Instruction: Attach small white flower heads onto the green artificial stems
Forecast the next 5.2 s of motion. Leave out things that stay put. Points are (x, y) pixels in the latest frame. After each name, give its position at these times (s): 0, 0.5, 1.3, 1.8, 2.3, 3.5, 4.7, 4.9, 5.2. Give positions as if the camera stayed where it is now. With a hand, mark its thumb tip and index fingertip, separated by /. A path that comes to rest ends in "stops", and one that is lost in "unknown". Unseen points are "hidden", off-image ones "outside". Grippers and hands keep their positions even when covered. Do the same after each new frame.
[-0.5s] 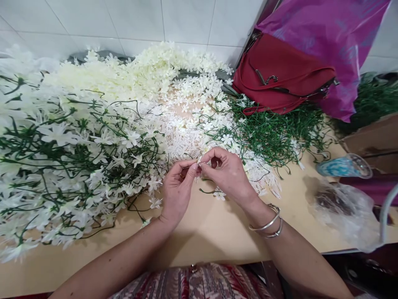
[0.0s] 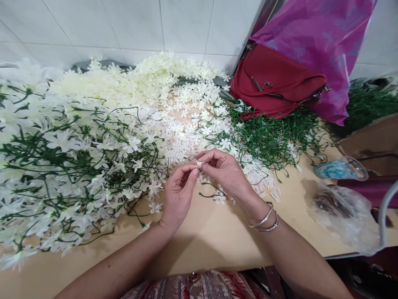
small white flower head: (199, 164) (208, 150) (211, 149) (208, 158) (214, 148) (215, 150) (230, 139) (229, 139) (223, 145)
branched green artificial stem: hidden hidden hidden hidden hidden hidden (208, 140) (208, 140) (201, 147)
flat white flower petal piece: hidden (206, 154) (211, 152) (199, 167) (201, 176) (197, 203) (195, 210) stops
left hand: (198, 169)/(200, 168) (195, 168)/(196, 165) (194, 168)/(195, 166) (197, 168)/(196, 167) (200, 173)/(199, 176) (205, 193)/(209, 195) (203, 150)/(204, 150) (198, 147)/(201, 145) (190, 138)/(192, 133)
right hand: (198, 165)/(200, 162) (213, 152)/(210, 154) (218, 150)/(215, 151) (209, 158)/(210, 157) (217, 150)/(217, 150) (217, 152)/(217, 151) (229, 140)/(232, 141) (231, 140)/(233, 141) (224, 147)/(225, 148)

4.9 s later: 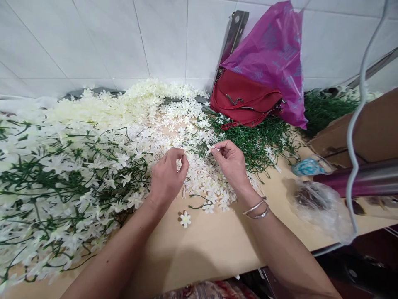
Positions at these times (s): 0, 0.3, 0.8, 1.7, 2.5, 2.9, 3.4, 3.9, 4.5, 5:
small white flower head: (210, 149) (207, 155) (204, 157) (189, 171) (187, 171) (188, 173) (164, 155) (160, 159) (143, 155) (159, 158)
branched green artificial stem: (192, 151) (182, 159) (189, 164) (186, 176) (182, 174) (183, 176) (166, 188) (166, 177) (157, 184) (169, 180)
small white flower head: hidden hidden hidden hidden hidden hidden hidden hidden (202, 163) (194, 188)
forked green artificial stem: hidden (180, 179) (179, 198) (183, 205) (182, 221) stops
left hand: (183, 158)/(186, 156) (172, 152)/(173, 148) (183, 166)/(179, 165) (186, 175)/(187, 175) (184, 175)/(184, 174) (184, 176)/(185, 178) (165, 162)/(163, 164) (161, 163)/(160, 164) (151, 160)/(148, 166) (163, 165)/(160, 166)
right hand: (212, 149)/(214, 150) (207, 156)/(208, 157) (203, 156)/(207, 154) (188, 172)/(193, 172) (186, 173)/(190, 172) (185, 175)/(190, 174) (186, 176)/(184, 166) (177, 191)/(185, 189) (202, 162)/(205, 165) (198, 191)/(202, 190)

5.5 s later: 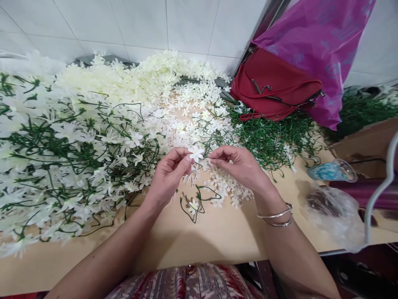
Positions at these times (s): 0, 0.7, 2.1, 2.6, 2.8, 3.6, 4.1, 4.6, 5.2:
small white flower head: (197, 153) (198, 179) (205, 182) (203, 177) (201, 176) (206, 183) (202, 166) (191, 152) (174, 128)
branched green artificial stem: (190, 164) (193, 169) (193, 171) (192, 169) (191, 168) (192, 168) (191, 163) (182, 158) (190, 161)
small white flower head: (208, 159) (194, 158) (198, 161) (197, 159) (195, 157) (202, 157) (201, 153) (195, 177) (202, 163)
left hand: (192, 154)/(193, 158) (195, 157)/(186, 158) (198, 161)/(197, 161) (195, 157)/(194, 158) (193, 156)/(192, 157) (201, 163)/(197, 157) (191, 157)/(193, 154) (178, 155)/(183, 142) (194, 162)/(201, 151)
right hand: (211, 161)/(212, 161) (204, 173)/(200, 180) (200, 159)/(208, 160) (197, 162)/(205, 161) (198, 163)/(203, 155) (201, 155)/(205, 157) (202, 154)/(205, 155) (194, 177)/(197, 178) (204, 162)/(208, 161)

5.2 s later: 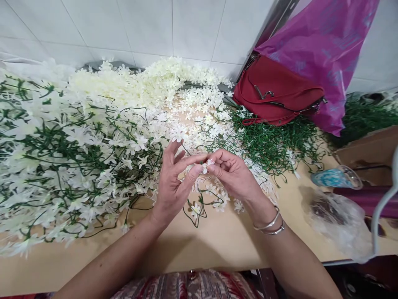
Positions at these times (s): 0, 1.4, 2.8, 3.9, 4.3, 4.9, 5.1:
left hand: (198, 166)/(205, 155) (202, 168)/(205, 168) (197, 170)/(199, 171) stops

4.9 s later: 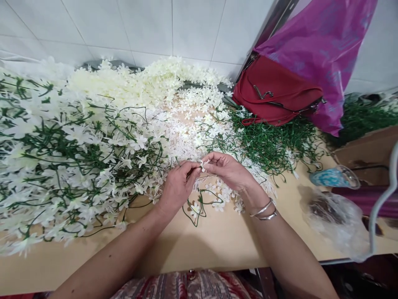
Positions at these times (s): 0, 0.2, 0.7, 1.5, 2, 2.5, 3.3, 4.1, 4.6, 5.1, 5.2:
forked green artificial stem: (193, 210) (193, 210) (193, 210) (193, 210) (193, 210) (190, 210) (259, 170) hidden hidden hidden hidden
small white flower head: hidden hidden hidden hidden hidden hidden hidden hidden (227, 179) (215, 173) (206, 162)
left hand: (197, 170)/(201, 169) (197, 169)/(201, 169) (196, 169)/(198, 172) (153, 147)/(108, 117) (115, 138)/(136, 126) (157, 196)/(144, 211) (206, 192)/(211, 189) (199, 174)/(204, 169) (212, 173)/(223, 161) (212, 173)/(216, 172) (201, 161)/(202, 158)
right hand: (203, 167)/(204, 164) (204, 166)/(205, 165) (200, 168)/(205, 168) (207, 162)/(205, 160) (201, 169)/(200, 166) (200, 220)/(196, 213) (252, 173)/(250, 172) (225, 182)/(222, 184) (231, 180)/(229, 180) (220, 170)/(223, 173) (219, 167)/(220, 169)

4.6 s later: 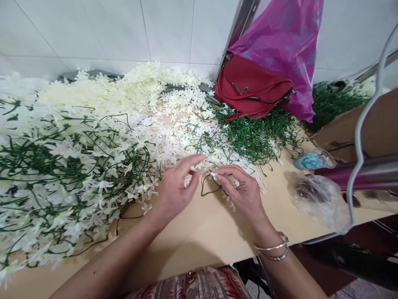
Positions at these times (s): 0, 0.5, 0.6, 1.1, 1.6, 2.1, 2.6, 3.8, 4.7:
small white flower head: (215, 175) (202, 170) (191, 162) (169, 155) (189, 163) (193, 164) (193, 164) (202, 167) (198, 169)
left hand: (199, 171)/(207, 158) (198, 171)/(202, 169) (186, 161)/(187, 157) (172, 154)/(170, 153) (188, 164)/(188, 162) (191, 165)/(192, 162) (191, 164)/(192, 163) (201, 172)/(202, 168) (196, 170)/(193, 171)
right hand: (219, 175)/(217, 175) (206, 167)/(210, 170) (204, 164)/(205, 166) (202, 173)/(198, 180) (202, 168)/(203, 163) (202, 169)/(209, 168) (206, 167)/(209, 165) (202, 168)/(206, 171) (199, 171)/(206, 175)

